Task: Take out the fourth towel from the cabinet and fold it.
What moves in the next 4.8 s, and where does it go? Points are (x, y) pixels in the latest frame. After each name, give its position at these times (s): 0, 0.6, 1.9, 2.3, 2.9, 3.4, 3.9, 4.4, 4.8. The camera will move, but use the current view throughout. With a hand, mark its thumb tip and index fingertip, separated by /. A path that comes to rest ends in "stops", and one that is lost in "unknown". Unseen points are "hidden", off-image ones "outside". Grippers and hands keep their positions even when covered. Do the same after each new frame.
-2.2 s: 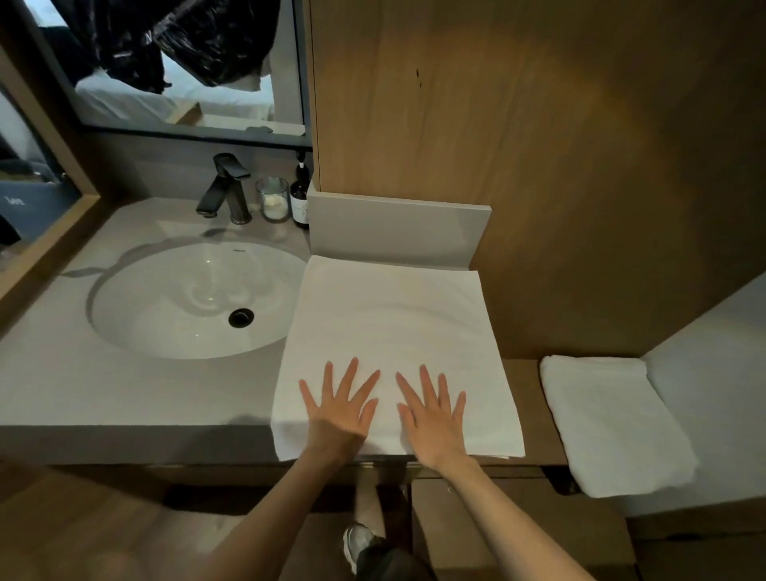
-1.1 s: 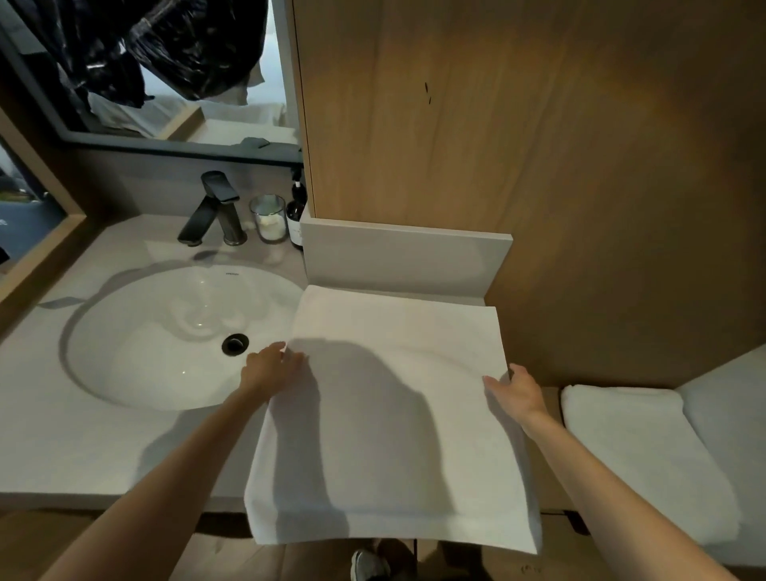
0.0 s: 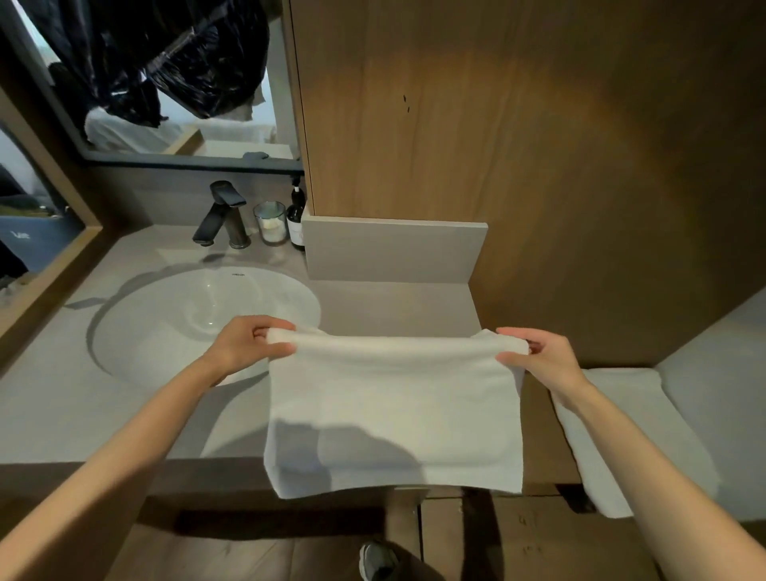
white hand towel: (395, 401) (394, 305) (387, 391) (386, 394) (386, 400) (384, 399) (384, 399) (384, 399) (392, 386)
left hand: (294, 351)/(294, 332) (262, 241)/(254, 228) (279, 384)/(265, 382) (270, 385)/(262, 411) (265, 398)/(255, 417) (363, 429)/(366, 398) (337, 467)/(325, 401) (299, 446)/(325, 400) (292, 413)/(305, 409)
right hand: (498, 357)/(500, 333) (537, 277)/(550, 271) (490, 435)/(509, 428) (493, 446)/(500, 439) (491, 477)/(520, 445) (375, 441)/(383, 404) (434, 511)/(441, 424) (472, 474)/(450, 415) (487, 431)/(484, 447)

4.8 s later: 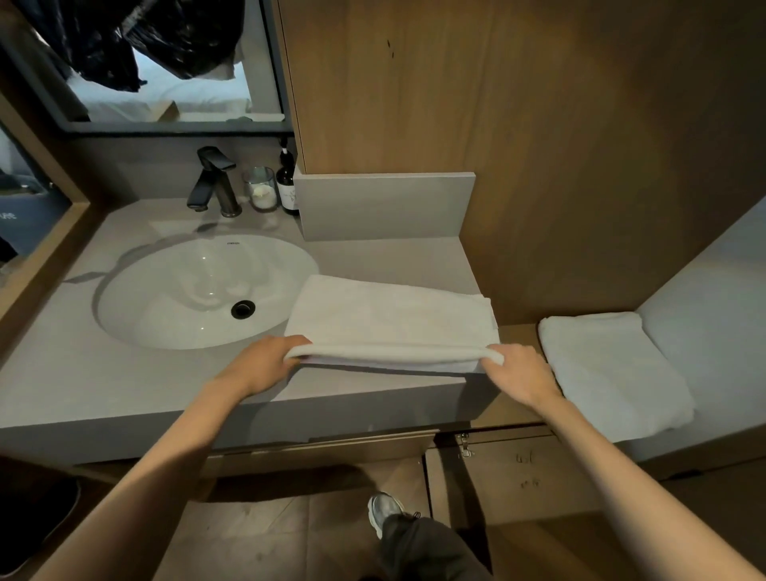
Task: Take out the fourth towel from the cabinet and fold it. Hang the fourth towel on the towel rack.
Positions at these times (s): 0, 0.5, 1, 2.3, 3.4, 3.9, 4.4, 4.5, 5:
white hand towel: (395, 326) (400, 310) (402, 311) (399, 312) (430, 261) (577, 284) outside outside hidden
left hand: (304, 356)/(315, 353) (308, 273)/(299, 282) (308, 278)/(301, 290) (338, 295)/(326, 277) (414, 181)/(441, 160) outside unknown
right hand: (484, 356)/(483, 370) (488, 296)/(499, 299) (487, 291)/(497, 300) (447, 315)/(451, 288) (458, 197)/(465, 163) (698, 80)/(679, 92) unknown

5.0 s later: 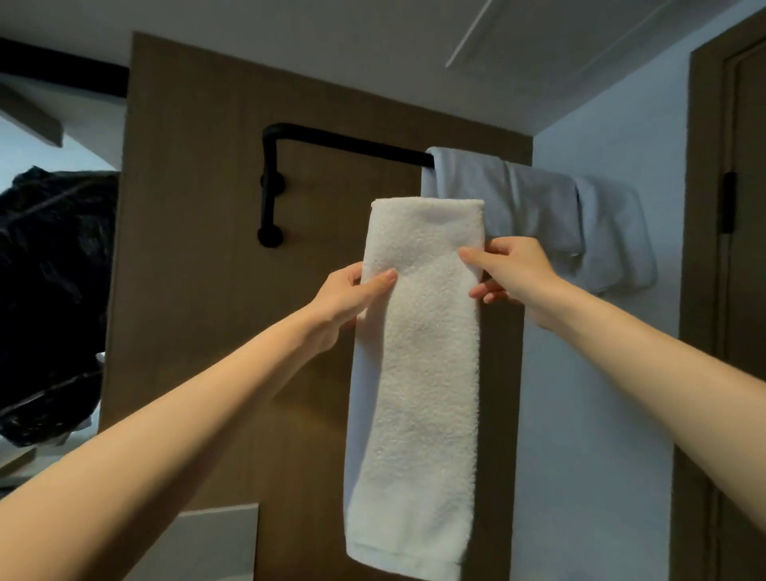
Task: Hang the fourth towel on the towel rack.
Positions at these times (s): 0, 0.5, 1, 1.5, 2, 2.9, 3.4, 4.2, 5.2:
white hand towel: (416, 383) (389, 253) (383, 206) (406, 229) (398, 219) (397, 217) (373, 190) (383, 184) (402, 176)
left hand: (396, 270)/(393, 280) (388, 157)/(378, 164) (381, 115)/(374, 129) (384, 147)/(357, 132) (375, 180)/(341, 142) (354, 185)/(354, 182) (346, 207)/(342, 205) (349, 202)/(342, 206) (384, 215)/(373, 212)
right hand: (462, 246)/(464, 257) (443, 154)/(471, 123) (403, 149)/(400, 112) (384, 128)/(368, 109) (356, 120)/(377, 143) (354, 188)/(363, 127) (346, 183)/(355, 134) (340, 232)/(376, 165) (391, 213)/(383, 177)

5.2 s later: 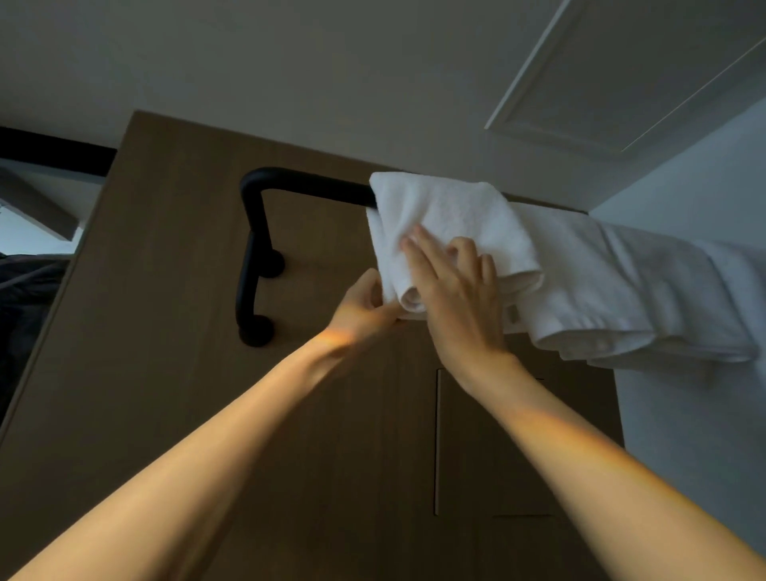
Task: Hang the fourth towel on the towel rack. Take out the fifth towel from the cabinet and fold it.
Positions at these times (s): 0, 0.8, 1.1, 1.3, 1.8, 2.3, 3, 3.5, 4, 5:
white hand towel: (449, 234) (438, 261) (447, 265) (444, 266) (440, 250) (440, 250) (440, 250) hidden hidden hidden
left hand: (418, 300)/(400, 295) (403, 217)/(390, 233) (427, 258)/(397, 225) (427, 260)/(392, 227) (371, 272)/(351, 234) (367, 408)/(362, 334) unknown
right hand: (430, 297)/(416, 241) (434, 234)/(418, 187) (428, 206)/(419, 172) (430, 212)/(425, 175) (449, 280)/(439, 236) (483, 474)/(458, 389) unknown

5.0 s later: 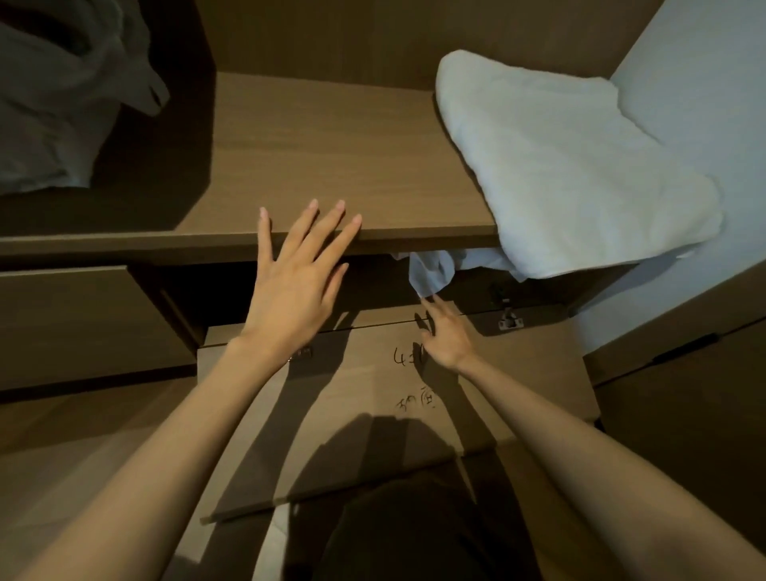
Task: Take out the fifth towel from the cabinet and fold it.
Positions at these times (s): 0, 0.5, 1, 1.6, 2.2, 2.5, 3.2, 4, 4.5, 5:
white hand towel: (445, 266) (439, 265) (416, 287) (403, 324) (375, 321) (379, 319) (352, 126) hidden hidden hidden
left hand: (345, 265)/(355, 214) (345, 269)/(353, 216) (335, 279)/(346, 227) (377, 344)/(357, 308) (298, 307)/(323, 292) (290, 282)/(315, 266) outside unknown
right hand: (420, 331)/(419, 295) (414, 309)/(414, 288) (390, 356)/(383, 354) (423, 327)/(417, 292) (449, 286)/(443, 279) (462, 270)/(454, 262) outside unknown

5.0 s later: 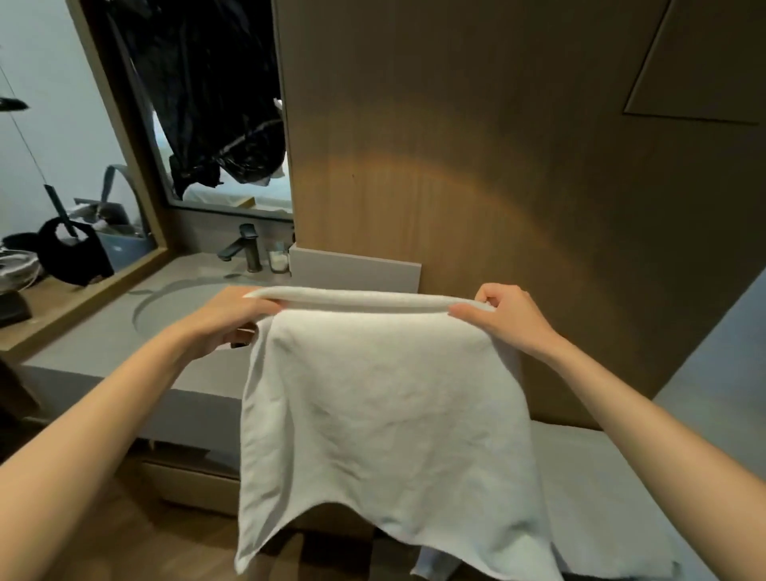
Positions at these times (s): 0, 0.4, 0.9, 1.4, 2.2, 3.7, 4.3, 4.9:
white hand towel: (389, 413) (298, 390) (308, 369) (319, 372) (322, 381) (332, 385) (323, 380) (323, 380)
left hand: (286, 316)/(291, 312) (215, 319)/(215, 318) (240, 272)/(239, 276) (271, 285)/(270, 291) (332, 309)/(335, 307) (337, 316)/(340, 304) (327, 350)/(334, 333) (273, 348)/(284, 339)
right hand: (450, 306)/(476, 319) (380, 334)/(391, 344) (369, 290)/(375, 299) (372, 291)/(375, 298) (363, 311)/(362, 311) (427, 346)/(436, 345) (364, 354)/(371, 338) (314, 368)/(337, 350)

